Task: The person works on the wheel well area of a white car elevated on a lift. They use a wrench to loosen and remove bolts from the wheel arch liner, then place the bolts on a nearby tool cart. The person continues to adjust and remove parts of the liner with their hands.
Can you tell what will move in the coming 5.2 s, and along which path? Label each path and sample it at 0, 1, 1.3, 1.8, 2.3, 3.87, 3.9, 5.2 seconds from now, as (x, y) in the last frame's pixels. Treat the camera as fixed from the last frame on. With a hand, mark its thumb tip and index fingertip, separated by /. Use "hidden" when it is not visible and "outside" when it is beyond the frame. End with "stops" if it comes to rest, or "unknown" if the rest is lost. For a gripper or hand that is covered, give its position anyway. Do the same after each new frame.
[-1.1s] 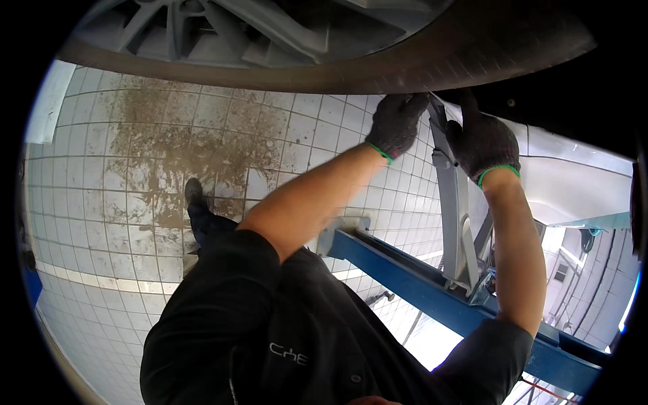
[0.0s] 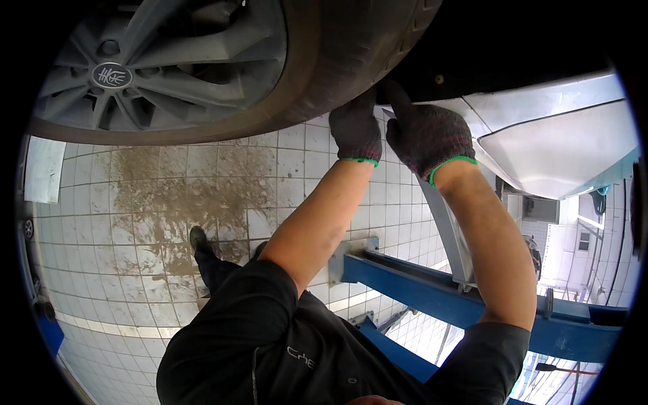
left hand: (368, 92)/(369, 83) (372, 105)/(383, 90) (369, 108)/(378, 85) (365, 102)/(367, 92) (385, 107)/(384, 92) (374, 97)/(374, 88) (373, 96)/(374, 87) (378, 100)/(378, 88)

